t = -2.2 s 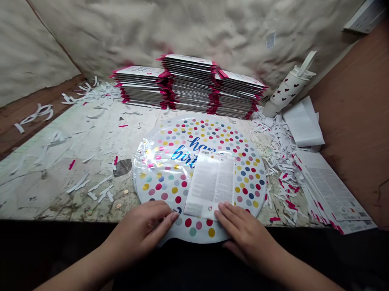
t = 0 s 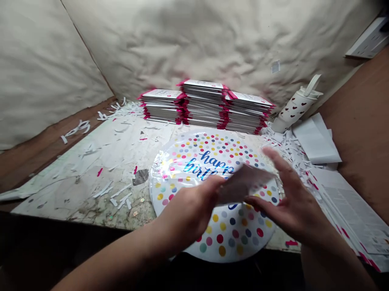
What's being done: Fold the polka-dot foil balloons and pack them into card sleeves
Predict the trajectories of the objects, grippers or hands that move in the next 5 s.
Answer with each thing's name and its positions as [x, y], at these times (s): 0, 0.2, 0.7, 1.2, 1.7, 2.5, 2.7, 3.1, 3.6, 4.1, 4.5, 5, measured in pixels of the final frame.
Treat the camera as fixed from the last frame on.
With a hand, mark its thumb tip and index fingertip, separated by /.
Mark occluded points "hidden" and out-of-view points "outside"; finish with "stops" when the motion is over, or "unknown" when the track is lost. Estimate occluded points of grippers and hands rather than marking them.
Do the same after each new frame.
white and pink card sleeve: [244, 183] [229, 166] [155, 89] [160, 92] stops
polka-dot foil birthday balloon: [211, 182] [211, 182] [211, 182] [211, 172] [212, 179] [213, 174] [211, 180] [212, 177] [212, 155] [205, 153] stops
left hand: [214, 196]/[219, 181] [194, 181]/[200, 165] [160, 99]/[164, 95] [213, 216]/[213, 216] [207, 236]/[206, 235] [154, 188]/[153, 158] [168, 197]/[183, 186] [163, 190]/[176, 179] [174, 154]/[173, 149] [183, 186]/[175, 164] [203, 181]/[195, 160] [228, 193]/[215, 167]
right hand: [258, 190]/[263, 166] [242, 166]/[242, 153] [245, 183]/[240, 173] [248, 231]/[230, 216] [245, 252]/[230, 225] [243, 218]/[228, 207] [246, 234]/[226, 207] [271, 200]/[258, 185] [259, 159]/[261, 167] [232, 153]/[240, 144] [253, 180]/[255, 167] [256, 149]/[262, 141]

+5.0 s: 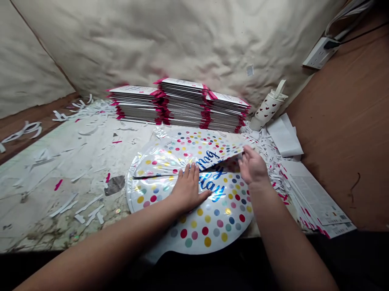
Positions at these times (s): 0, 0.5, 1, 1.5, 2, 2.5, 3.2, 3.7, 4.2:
polka-dot foil birthday balloon: [188, 155] [169, 150] [168, 149] [194, 170] [199, 184] [194, 186] [184, 181] [180, 177] [185, 175]
left hand: [212, 192]/[199, 167] [168, 205]/[173, 205] [156, 191]/[159, 184] [147, 161]/[151, 164] [186, 142]/[186, 154] [185, 149]/[189, 146] [175, 187]/[184, 172] [178, 195]/[184, 176] [191, 212]/[188, 186]
right hand: [236, 147]/[241, 139] [159, 185]/[146, 164] [165, 166]/[163, 166] [214, 192]/[204, 188] [213, 211]/[204, 210] [214, 204]/[207, 205] [219, 184]/[215, 190] [207, 168]/[210, 176] [213, 184]/[205, 178]

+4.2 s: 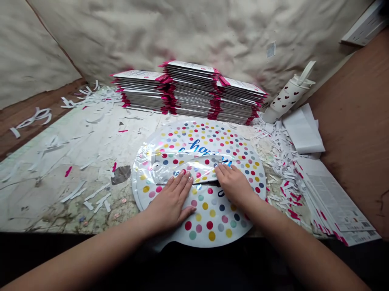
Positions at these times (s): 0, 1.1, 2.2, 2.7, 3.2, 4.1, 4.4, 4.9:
polka-dot foil birthday balloon: [191, 168] [221, 174] [212, 171] hidden hidden [255, 160] [231, 160] [228, 169]
white and pink card sleeve: [339, 198] [339, 198] [339, 198] [332, 198] [240, 161] [229, 208] [205, 224] [212, 227]
left hand: [196, 207]/[194, 180] [211, 180]/[205, 187] [209, 167]/[208, 159] unknown
right hand: [220, 180]/[212, 173] [237, 175]/[234, 177] [329, 215]/[339, 205] [315, 212]/[330, 202] [260, 195]/[256, 171] [256, 163]/[254, 157] [235, 160]/[235, 158] [240, 170]/[242, 169]

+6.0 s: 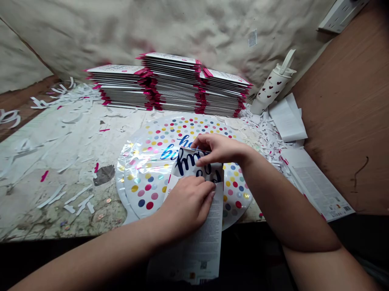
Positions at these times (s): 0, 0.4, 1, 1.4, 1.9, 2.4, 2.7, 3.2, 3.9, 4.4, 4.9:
polka-dot foil birthday balloon: [198, 167] [196, 172] [203, 145] hidden hidden hidden hidden hidden hidden hidden hidden
white and pink card sleeve: [191, 236] [193, 238] [206, 139] [199, 174] [204, 200] [206, 205] [212, 209] [212, 200] [187, 169] [188, 169] [189, 160]
left hand: [213, 194]/[217, 190] [212, 197]/[217, 194] [180, 167]/[184, 139] [185, 168]/[187, 159] [190, 188]/[185, 210] [194, 192]/[190, 205] [197, 193]/[193, 211] [191, 189]/[189, 205] [178, 202]/[188, 193] [183, 205]/[192, 200] [177, 180]/[176, 177]
right hand: [198, 163]/[192, 152] [205, 168]/[198, 166] [220, 159]/[217, 151] [224, 148]/[218, 145] [198, 188]/[191, 188] [202, 184]/[196, 186] [205, 191]/[200, 193] [244, 160]/[236, 157] [210, 200]/[198, 193] [206, 200]/[198, 196] [199, 189]/[188, 180]

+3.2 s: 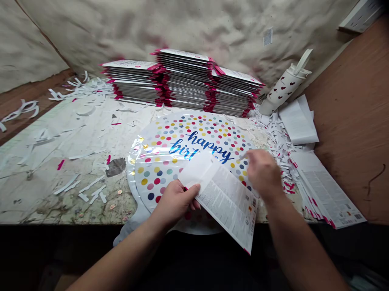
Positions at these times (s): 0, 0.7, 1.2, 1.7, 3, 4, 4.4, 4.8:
white and pink card sleeve: [222, 198] [196, 166] [197, 166] [198, 157] [198, 166] [126, 58] [128, 62] [128, 62]
left hand: [201, 186]/[199, 201] [187, 198]/[196, 190] [192, 200]/[200, 197] [187, 176]/[186, 173] [189, 180]/[185, 168] [130, 69]/[135, 63] [188, 160]/[191, 158] [189, 216]/[190, 220]
right hand: [255, 160]/[246, 157] [218, 198]/[207, 190] [214, 198]/[207, 194] [207, 186]/[196, 177] [233, 206]/[240, 205] [233, 175]/[228, 165] [235, 209]/[219, 198] [232, 215]/[216, 205]

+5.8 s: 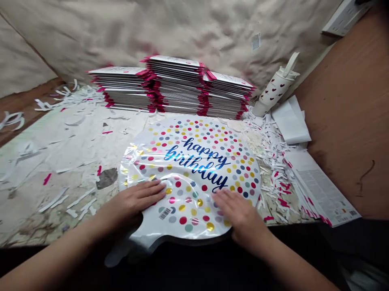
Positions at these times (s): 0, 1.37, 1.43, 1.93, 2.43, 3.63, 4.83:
polka-dot foil birthday balloon: [192, 170] [188, 144] [189, 145] [186, 146] [176, 142] [191, 184] [192, 187]
left hand: [143, 203]/[168, 193] [169, 179]/[169, 159] [171, 179]/[170, 159] [207, 180]/[195, 157] [181, 199]/[184, 193] [107, 143]/[107, 132] [199, 173]/[197, 151]
right hand: [236, 213]/[219, 194] [205, 169]/[209, 153] [226, 162]/[233, 151] [240, 139]/[248, 132] [157, 172]/[139, 153] [207, 207]/[195, 204] [226, 176]/[217, 169]

